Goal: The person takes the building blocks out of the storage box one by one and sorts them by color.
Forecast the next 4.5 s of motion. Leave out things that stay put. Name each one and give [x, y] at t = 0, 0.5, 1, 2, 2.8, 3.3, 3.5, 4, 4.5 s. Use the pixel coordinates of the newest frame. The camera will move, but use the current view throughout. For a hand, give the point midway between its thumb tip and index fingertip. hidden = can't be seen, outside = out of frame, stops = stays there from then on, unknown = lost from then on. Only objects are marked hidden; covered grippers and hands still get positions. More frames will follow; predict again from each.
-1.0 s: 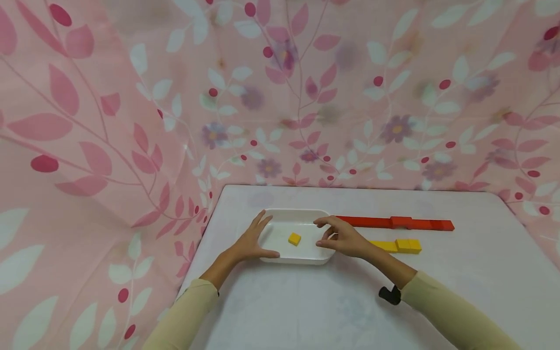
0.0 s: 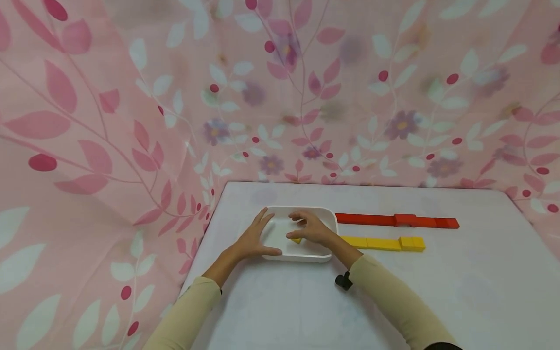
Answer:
small yellow square block: [297, 239] [296, 236] [297, 236] [296, 230] [305, 229] [343, 228] [360, 230] [413, 224] [434, 241]
right hand: [286, 227] [288, 233] [291, 238] [290, 233] [298, 232] [335, 230] [354, 233] [408, 226] [427, 242]

